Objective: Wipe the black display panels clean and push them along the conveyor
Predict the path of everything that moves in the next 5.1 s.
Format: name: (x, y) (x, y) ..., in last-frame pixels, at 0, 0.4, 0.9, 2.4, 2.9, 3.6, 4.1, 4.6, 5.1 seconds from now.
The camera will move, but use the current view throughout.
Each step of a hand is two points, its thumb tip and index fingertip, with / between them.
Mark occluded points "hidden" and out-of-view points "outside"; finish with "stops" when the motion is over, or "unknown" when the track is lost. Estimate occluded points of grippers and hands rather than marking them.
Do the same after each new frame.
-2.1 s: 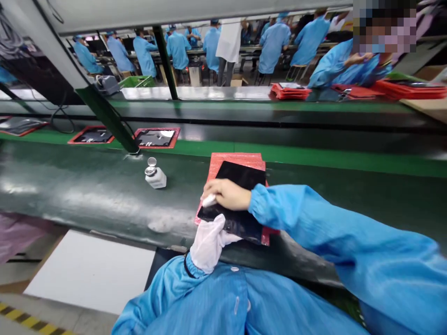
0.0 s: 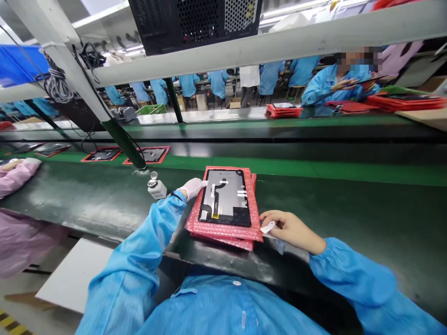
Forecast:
white wiping cloth: (267, 227) (264, 225) (265, 225) (262, 224) (263, 225) (254, 191) (244, 183) (253, 197) (245, 200)
black display panel: (225, 196) (226, 196) (226, 196) (227, 195) (221, 179) (189, 145) stops
red bubble wrap sheet: (225, 202) (225, 202) (225, 203) (226, 201) (216, 186) (188, 146) stops
left hand: (205, 183)/(201, 190) (203, 182)/(201, 186) (199, 187)/(204, 188) (210, 174)/(207, 180) (212, 163)/(209, 169) (228, 139)/(227, 127) (216, 243)/(222, 221) (218, 246)/(220, 216) (219, 245)/(220, 215)
right hand: (269, 230)/(262, 231) (261, 227)/(259, 228) (262, 226)/(259, 229) (263, 226)/(257, 227) (262, 226)/(258, 227) (257, 187)/(251, 188) (247, 186)/(241, 192) (258, 187)/(246, 194) (254, 191)/(242, 197)

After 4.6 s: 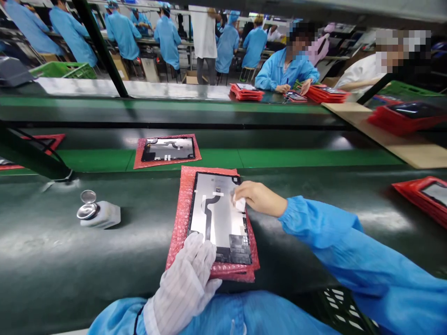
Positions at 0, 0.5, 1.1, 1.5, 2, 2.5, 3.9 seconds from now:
white wiping cloth: (240, 202) (232, 207) (218, 225) (197, 182) (214, 247) (226, 208) (255, 221)
black display panel: (219, 217) (219, 217) (219, 217) (219, 217) (219, 217) (219, 217) (165, 167)
left hand: (213, 280)/(213, 248) (215, 280)/(215, 248) (217, 277)/(212, 247) (218, 278)/(212, 247) (217, 277)/(214, 251) (222, 283)/(212, 247) (128, 195)/(126, 192)
right hand: (244, 189)/(231, 199) (241, 196)/(228, 204) (229, 213)/(216, 220) (205, 183)/(197, 189) (219, 222)/(206, 231) (227, 211)/(220, 219) (257, 215)/(246, 209)

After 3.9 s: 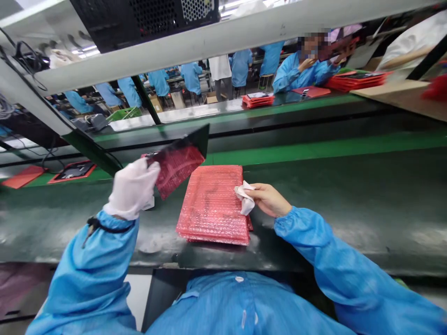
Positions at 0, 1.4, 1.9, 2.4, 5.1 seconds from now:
white wiping cloth: (245, 198) (201, 176) (188, 212) (219, 203) (260, 213)
black display panel: (177, 160) (205, 208) (204, 202) (205, 203) (197, 151)
red bubble wrap sheet: (213, 202) (213, 202) (213, 202) (213, 202) (196, 150)
left hand: (156, 170)/(156, 173) (185, 220)/(190, 222) (191, 226)/(191, 219) (184, 217)/(193, 218) (197, 137)/(193, 133)
right hand: (244, 191)/(240, 191) (200, 177)/(199, 183) (183, 204)/(184, 212) (217, 196)/(212, 202) (263, 212)/(249, 208)

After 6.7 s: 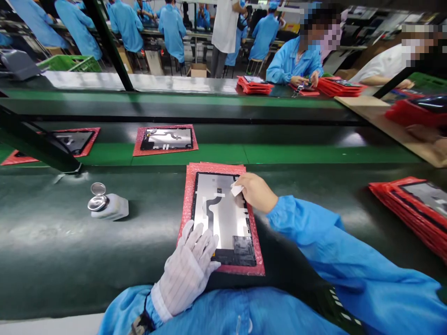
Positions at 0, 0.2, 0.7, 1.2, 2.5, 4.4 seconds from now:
white wiping cloth: (237, 190) (228, 239) (210, 223) (202, 213) (239, 227) (235, 243)
black display panel: (223, 218) (223, 218) (223, 218) (223, 218) (223, 218) (215, 236)
left hand: (217, 260)/(218, 240) (219, 262)/(219, 241) (212, 258)/(219, 241) (204, 256)/(217, 244) (218, 265)/(204, 224) (202, 259)/(215, 249)
right hand: (239, 196)/(230, 201) (237, 217)/(223, 223) (211, 202)/(201, 210) (203, 214)/(198, 223) (246, 218)/(233, 230) (237, 234)/(223, 235)

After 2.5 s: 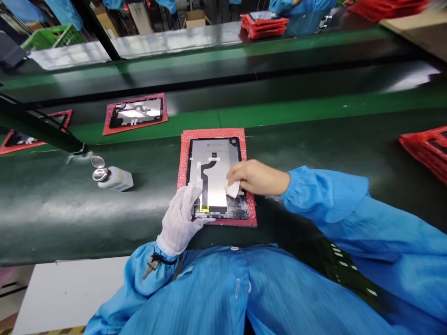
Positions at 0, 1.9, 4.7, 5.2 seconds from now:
white wiping cloth: (233, 189) (228, 203) (231, 212) (263, 196)
black display panel: (217, 178) (210, 199) (210, 193) (209, 192)
left hand: (213, 221)/(196, 187) (197, 217)/(210, 210) (207, 229)/(210, 229) (203, 228)/(205, 223)
right hand: (240, 181)/(227, 192) (231, 196)/(218, 197) (240, 207)/(226, 212) (273, 193)/(253, 190)

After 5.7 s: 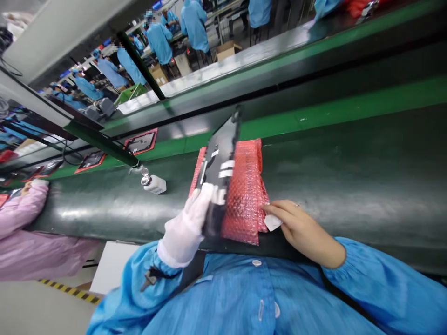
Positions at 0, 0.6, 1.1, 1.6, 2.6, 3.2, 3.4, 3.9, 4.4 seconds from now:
white wiping cloth: (272, 221) (270, 205) (262, 198) (293, 207) (238, 163) (215, 189) (216, 181) (226, 200) (246, 192)
black display panel: (222, 190) (222, 186) (214, 181) (205, 124) (178, 133) stops
red bubble wrap sheet: (234, 191) (234, 191) (210, 189) (202, 122) (178, 134) stops
right hand: (283, 216)/(259, 209) (280, 202)/(256, 193) (268, 193)/(245, 183) (297, 199)/(287, 197) (242, 166)/(233, 169) (219, 182)/(213, 189) (218, 181)/(215, 187) (231, 188)/(224, 196) (245, 181)/(237, 190)

